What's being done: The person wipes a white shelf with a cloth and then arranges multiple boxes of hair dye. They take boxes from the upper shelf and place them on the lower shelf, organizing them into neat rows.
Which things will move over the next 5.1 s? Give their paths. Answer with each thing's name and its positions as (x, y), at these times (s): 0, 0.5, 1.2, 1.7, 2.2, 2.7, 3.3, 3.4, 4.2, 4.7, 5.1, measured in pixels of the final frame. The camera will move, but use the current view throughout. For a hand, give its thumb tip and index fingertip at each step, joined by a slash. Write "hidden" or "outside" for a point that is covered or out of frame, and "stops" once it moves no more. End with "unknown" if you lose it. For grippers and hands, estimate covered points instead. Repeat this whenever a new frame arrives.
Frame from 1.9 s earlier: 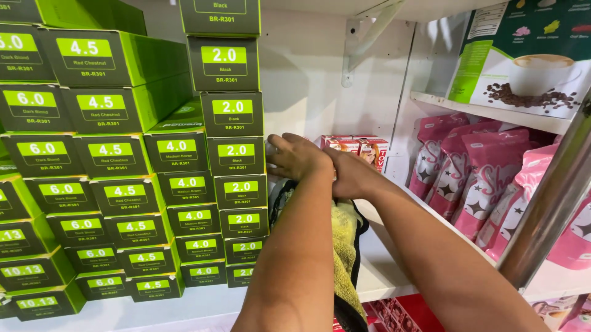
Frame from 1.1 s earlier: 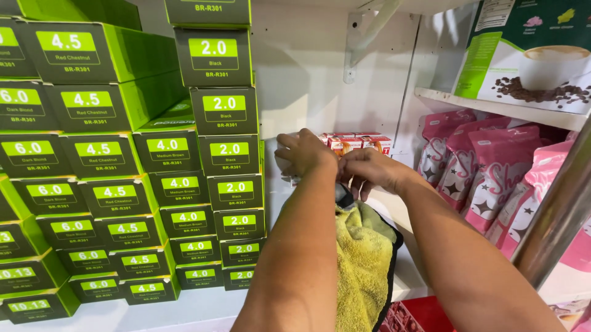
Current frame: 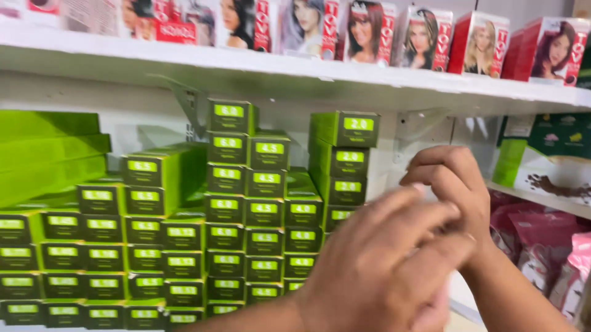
bunch of red TOVCH dye boxes with orange-haired model in front: hidden hidden (142, 27) outside (29, 24) outside (70, 62) (54, 56) outside outside outside
left hand: (440, 287)/(469, 246) (185, 119)/(155, 11) (84, 44)/outside (74, 42)/outside (39, 54)/outside outside outside outside (8, 22)/outside (97, 39)/outside (103, 41)/outside
right hand: (400, 212)/(410, 178) (205, 86)/(170, 3) (117, 37)/(138, 19) (59, 16)/outside outside (125, 17)/outside (117, 35)/(126, 2) (109, 19)/outside outside outside (61, 40)/outside

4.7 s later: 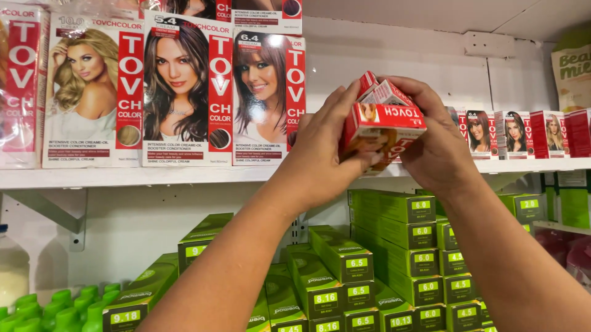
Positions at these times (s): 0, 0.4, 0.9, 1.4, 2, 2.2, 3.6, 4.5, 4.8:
yellow-green cloth with black trim: hidden hidden outside outside outside outside outside (539, 324) (539, 324)
bunch of red TOVCH dye boxes with orange-haired model in front: (380, 124) (390, 132) (448, 133) outside outside outside (523, 282) (537, 279) (539, 283)
left hand: (371, 165)/(353, 79) (370, 165)/(358, 83) (422, 185)/(429, 80) (568, 185)/outside outside outside/(571, 251) (547, 325)/(515, 294) (554, 306)/(506, 282) (555, 319)/(506, 283)
right hand: (404, 110)/(392, 81) (379, 173)/(384, 100) (434, 186)/(451, 110) outside outside outside/(584, 240) (543, 300)/(529, 272) (549, 302)/(528, 273) (553, 305)/(538, 271)

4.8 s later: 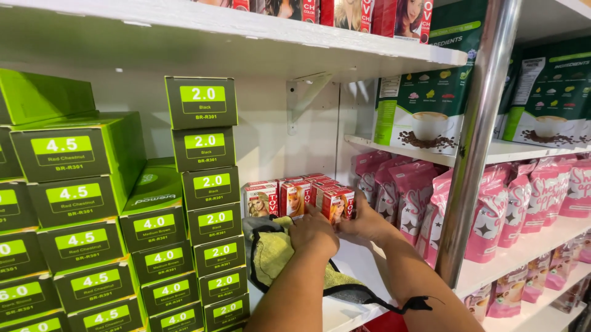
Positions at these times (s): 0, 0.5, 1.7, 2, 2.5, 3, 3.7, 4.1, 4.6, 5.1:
bunch of red TOVCH dye boxes with orange-haired model in front: (335, 204) (353, 192) stops
pair of red TOVCH dye boxes with burgundy-haired model: (410, 18) (410, 18) (410, 18) (410, 18) (410, 18) (424, 1) outside outside outside outside
left hand: (331, 238)/(304, 204) (326, 210)/(286, 171) (391, 39)/outside (395, 52)/outside (424, 16)/outside (420, 17)/outside (426, 15)/outside (428, 14)/outside (428, 14)/outside (415, 27)/(408, 12)
right hand: (337, 226)/(343, 192) (333, 213)/(345, 162) (460, 3)/outside (429, 9)/outside outside (402, 10)/outside outside outside outside outside

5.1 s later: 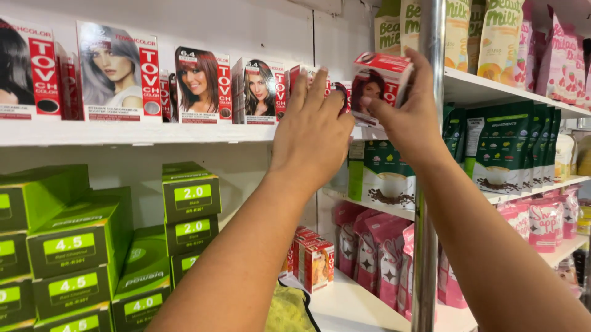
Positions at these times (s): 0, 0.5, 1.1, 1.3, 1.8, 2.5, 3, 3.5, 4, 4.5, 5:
pair of red TOVCH dye boxes with burgundy-haired model: (380, 88) (409, 174) (352, 284) (353, 283) (338, 278) stops
pair of red TOVCH dye boxes with burgundy-haired model: hidden (345, 102) (345, 102) (345, 102) (345, 102) (345, 102) (345, 102) (345, 102) (332, 105) (336, 106) (343, 103)
left hand: (343, 140)/(337, 126) (373, 225)/(375, 207) (344, 328)/(321, 306) (329, 322)/(311, 295) (347, 287)/(328, 268) (361, 138)/(360, 130) (302, 88)/(306, 45) (298, 108)/(313, 62) (300, 109)/(311, 65) (300, 105)/(311, 76) (306, 101)/(305, 84)
right hand: (366, 104)/(403, 53) (393, 192)/(427, 158) (353, 287)/(351, 260) (355, 287)/(354, 261) (363, 280)/(375, 240) (359, 125)/(374, 110) (344, 81)/(351, 29) (325, 73)/(326, 59) (324, 81)/(326, 94) (328, 77)/(329, 89) (344, 110)/(337, 78)

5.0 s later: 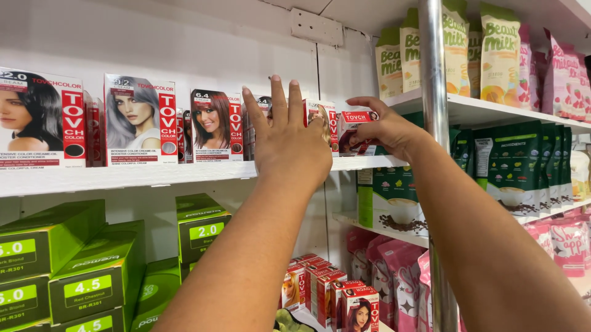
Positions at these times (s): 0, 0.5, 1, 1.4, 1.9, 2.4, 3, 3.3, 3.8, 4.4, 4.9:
pair of red TOVCH dye boxes with burgundy-haired model: (357, 132) (363, 131) (387, 130) (406, 143) (422, 216) (379, 312) (368, 317) (367, 318) (377, 323) stops
left hand: (320, 131)/(319, 114) (324, 128)/(318, 114) (353, 185)/(331, 136) (363, 217)/(341, 146) (390, 282)/(376, 198) outside/(340, 312) outside/(340, 314) outside/(338, 317) (397, 268)/(385, 228) (328, 135)/(339, 91) (321, 132)/(312, 87)
right hand: (357, 137)/(348, 105) (365, 139)/(357, 114) (389, 149)/(386, 110) (412, 168)/(424, 123) (430, 245)/(424, 195) (383, 320)/(382, 282) outside/(384, 311) outside/(386, 314) (425, 243)/(420, 202) (372, 112)/(370, 79) (336, 87)/(329, 88)

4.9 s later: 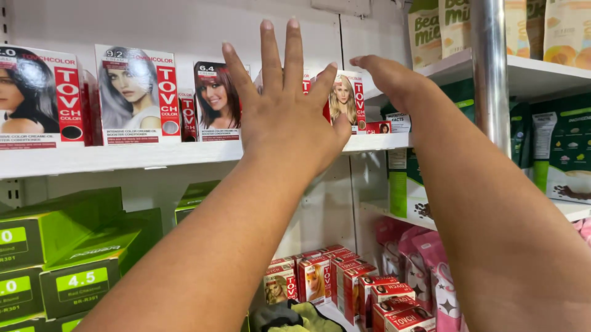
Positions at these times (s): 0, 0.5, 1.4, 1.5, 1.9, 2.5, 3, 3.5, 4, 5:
bunch of red TOVCH dye boxes with burgundy-haired model in front: (377, 127) (377, 121) (401, 48) (408, 29) (378, 60) (354, 85) (354, 85) (360, 82) (413, 85) outside
left hand: (342, 110)/(330, 58) (338, 107)/(321, 66) (335, 107)/(316, 69) (335, 108)/(316, 64) (341, 116)/(309, 40) (349, 116)/(321, 57) (353, 126)/(326, 65) (349, 128)/(336, 63) (343, 123)/(330, 84) outside/(287, 261)
right hand: (358, 61)/(350, 63) (351, 119)/(351, 126) (396, 65)/(420, 40) (405, 43)/(425, 16) (384, 54)/(389, 26) (352, 86)/(347, 84) (347, 104)/(345, 103) (355, 104)/(346, 95) (392, 120)/(389, 84) outside/(355, 250)

